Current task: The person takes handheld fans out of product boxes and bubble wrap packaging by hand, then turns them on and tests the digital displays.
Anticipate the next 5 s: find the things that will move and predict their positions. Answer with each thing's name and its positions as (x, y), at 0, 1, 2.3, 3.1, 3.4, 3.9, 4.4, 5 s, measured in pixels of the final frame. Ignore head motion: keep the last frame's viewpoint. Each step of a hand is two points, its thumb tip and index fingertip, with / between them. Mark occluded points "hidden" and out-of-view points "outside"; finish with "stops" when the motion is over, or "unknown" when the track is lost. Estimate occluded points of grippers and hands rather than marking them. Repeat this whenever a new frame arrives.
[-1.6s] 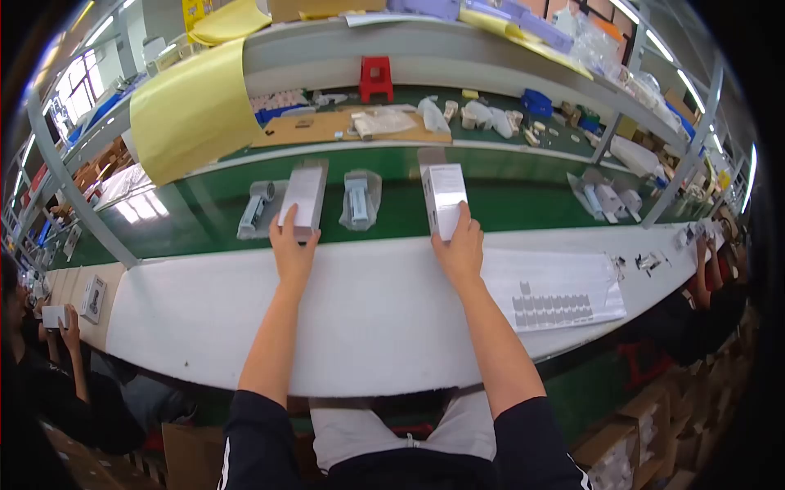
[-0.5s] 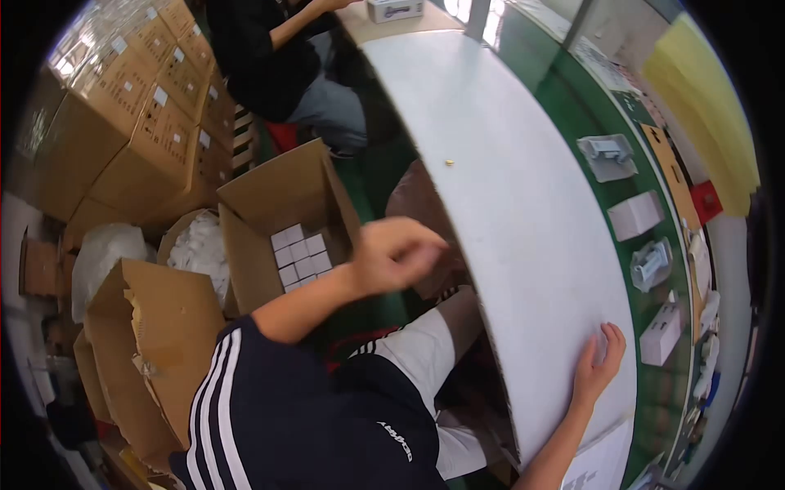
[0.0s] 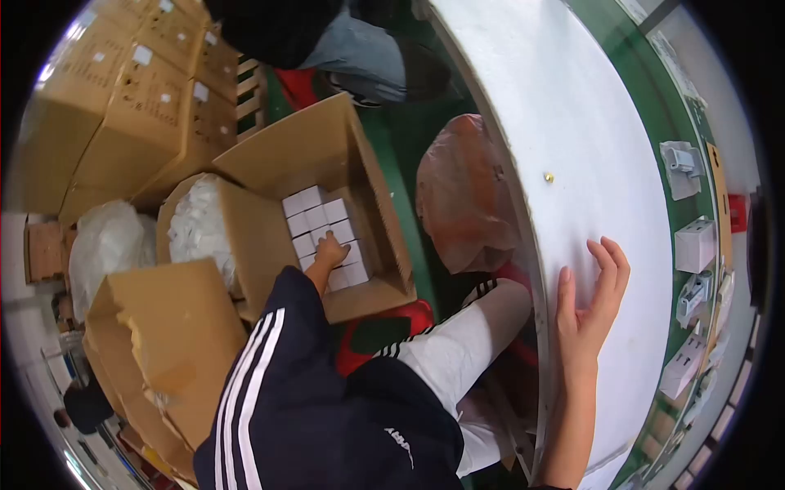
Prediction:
white product box: hidden hidden (305, 256) outside outside (632, 476) (629, 471) (620, 467)
white product box: hidden hidden (310, 291) (628, 471) (629, 446) stops
left hand: (349, 247)/(329, 230) (455, 266)/(441, 250) (277, 291)/(249, 285) unknown
right hand: (573, 273)/(593, 247) (556, 296)/(575, 272) (560, 357)/(598, 335) (603, 473)/(645, 452) (607, 474)/(647, 449) outside (567, 482)/(593, 482) (598, 455)/(648, 451)

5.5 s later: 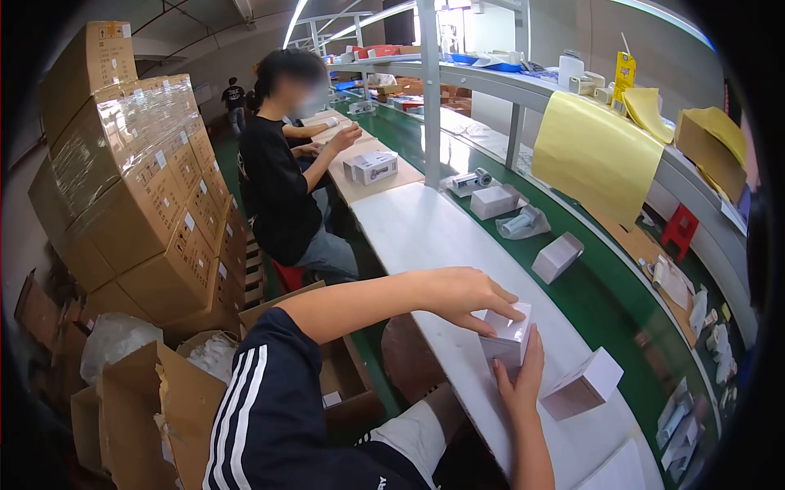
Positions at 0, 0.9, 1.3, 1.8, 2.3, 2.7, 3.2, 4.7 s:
white product box: (505, 337) (471, 343) (469, 339) (471, 339) (477, 333) (471, 332) (476, 331) (482, 337)
white product box: (581, 385) (581, 385) (581, 385) (581, 385) (581, 385) (581, 385) (581, 385) (561, 422)
left hand: (488, 331)/(519, 322) (463, 347)/(508, 332) (471, 347)/(512, 323) (482, 351)/(523, 322) (490, 339)/(532, 317) (487, 342)/(533, 318) (497, 339)/(542, 320) (548, 463)/(574, 407)
right hand: (498, 365)/(536, 327) (484, 375)/(509, 336) (489, 373)/(519, 333) (495, 374)/(528, 334) (501, 371)/(533, 332) (497, 372)/(527, 334) (503, 376)/(534, 339) (570, 427)/(604, 396)

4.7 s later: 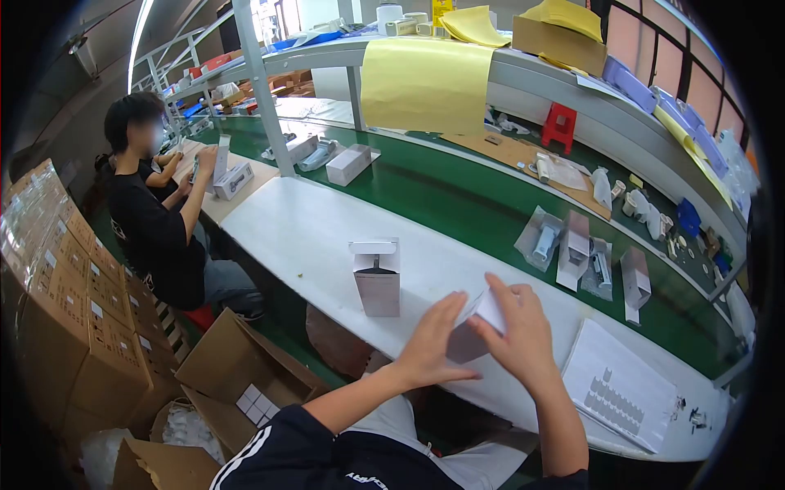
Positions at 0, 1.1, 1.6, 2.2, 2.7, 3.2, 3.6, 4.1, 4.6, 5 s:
white product box: (476, 326) (513, 366) (525, 375) (540, 379) (553, 385) (566, 391) (575, 393) (578, 395) (596, 388) (600, 386)
left hand: (481, 369)/(467, 303) (502, 378)/(543, 346) (513, 383)/(554, 355) (528, 391)/(571, 361) (540, 395)/(587, 369) (554, 401)/(600, 373) (564, 407)/(608, 379) (569, 410)/(611, 382) (602, 417)/(619, 369) (608, 422)/(621, 367)
right hand: (474, 324)/(494, 279) (535, 392)/(550, 348) (546, 402)/(559, 360) (557, 406)/(568, 370) (579, 415)/(583, 384) (591, 416)/(606, 375) (597, 423)/(610, 387) (614, 429)/(623, 394) (645, 405)/(645, 399) (636, 408)/(639, 395)

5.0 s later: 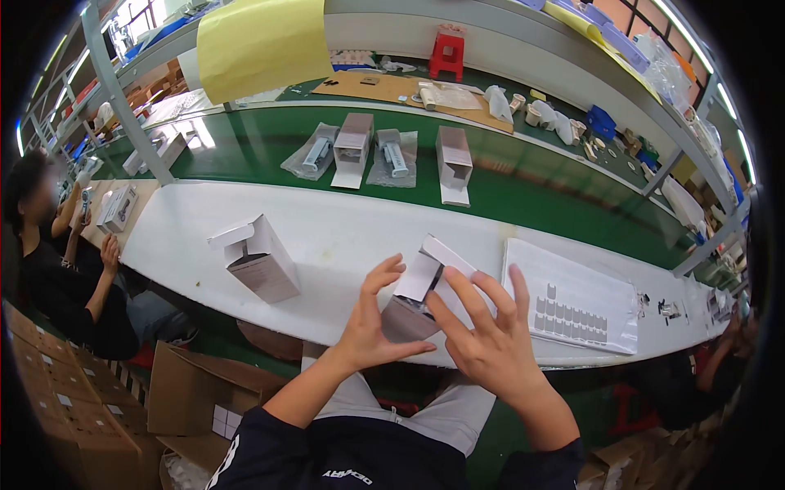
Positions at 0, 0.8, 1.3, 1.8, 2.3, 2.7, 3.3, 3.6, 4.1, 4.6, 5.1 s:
white product box: (420, 298) (486, 337) (499, 289) (513, 283) (488, 274) (510, 270) (520, 259) (520, 265) (517, 262) (530, 255) (529, 234)
light blue handheld fan: hidden hidden hidden hidden (513, 236) (517, 252) (534, 248) (538, 253) (528, 246) (542, 255) (558, 240)
clear bubble wrap sleeve: hidden hidden hidden hidden (510, 233) (514, 250) (535, 242) (538, 249) (527, 243) (543, 255) (558, 241)
left hand: (431, 346)/(398, 267) (461, 366)/(467, 297) (485, 317)/(514, 250) (464, 297)/(474, 228) (454, 303)/(436, 254) (513, 293)/(498, 235) (513, 284)/(503, 232) (522, 284)/(516, 232) (520, 266)/(510, 227) (524, 254)/(510, 221) (513, 245)/(498, 217)
right hand: (454, 325)/(444, 306) (522, 371)/(529, 364) (494, 309)/(490, 275) (486, 278)/(472, 257) (494, 250)/(497, 222) (498, 268)/(506, 239) (542, 239)/(550, 215) (537, 247)/(549, 222) (514, 255)/(529, 224) (553, 243)/(563, 241) (588, 242)/(591, 244)

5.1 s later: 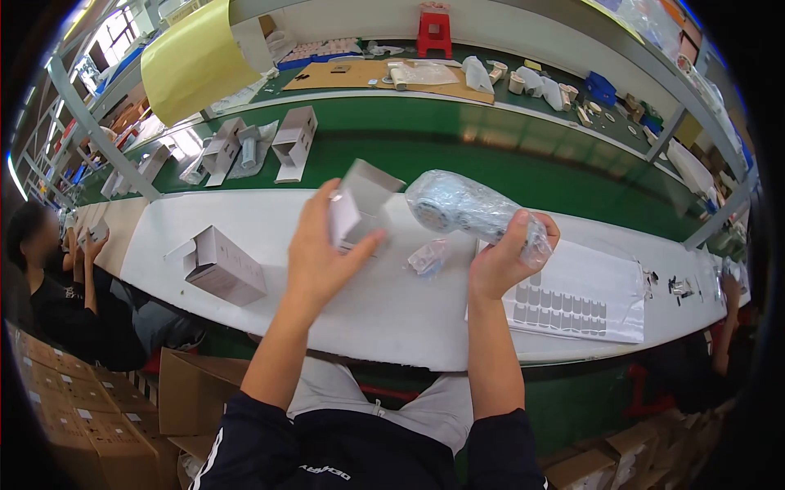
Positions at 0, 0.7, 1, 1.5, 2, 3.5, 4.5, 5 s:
white product box: (353, 214) (324, 262) (319, 266) (319, 266) (319, 266) (319, 266) (323, 239) (316, 240)
light blue handheld fan: (472, 214) (452, 223) (436, 224) (377, 194) (368, 228) (387, 242) stops
clear bubble wrap sleeve: (476, 216) (454, 220) (436, 221) (374, 187) (286, 131) (316, 290) (305, 297) (294, 285)
small clear accessory bag: (428, 256) (428, 256) (428, 256) (428, 256) (428, 256) (440, 212) hidden hidden
left hand: (373, 229)/(359, 195) (326, 176)/(324, 156) (372, 218)/(371, 198) (331, 146)/(341, 138) (200, 87)/(212, 67) (346, 270)/(307, 215) (331, 286)/(294, 224) (302, 246)/(279, 210)
right hand: (523, 214)/(533, 216) (491, 201)/(500, 204) (501, 202)/(485, 189) (418, 230)/(395, 201) (362, 257)/(360, 244) (439, 225)/(456, 205) (399, 249)/(411, 207) (378, 268)/(382, 231)

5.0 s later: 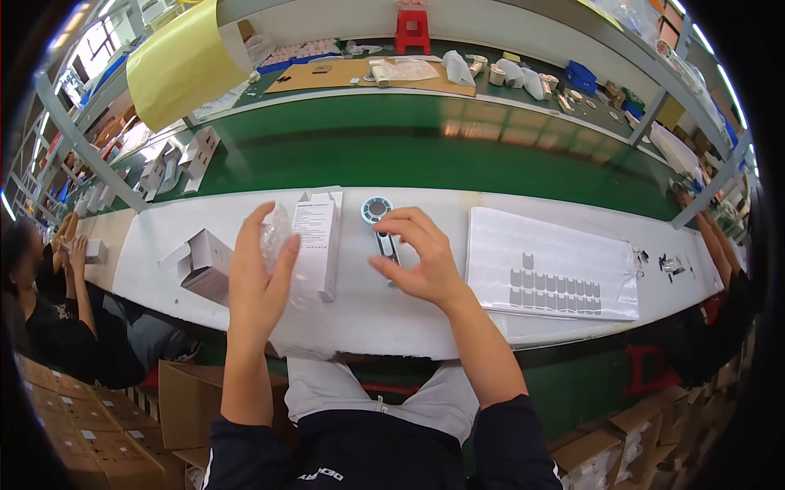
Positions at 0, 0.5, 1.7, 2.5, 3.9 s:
white product box: (206, 267) (206, 267) (285, 312) (162, 303) (195, 244)
clear bubble wrap sleeve: (292, 284) (436, 222) (441, 235) stops
left hand: (298, 243)/(273, 208) (283, 302)/(238, 273) (198, 314)/(201, 289) (227, 302)/(215, 273) (186, 264)/(195, 249)
right hand: (377, 261)/(379, 223) (443, 210)/(465, 171) (318, 351)/(343, 278) (186, 335)/(133, 280) (195, 262)/(213, 195)

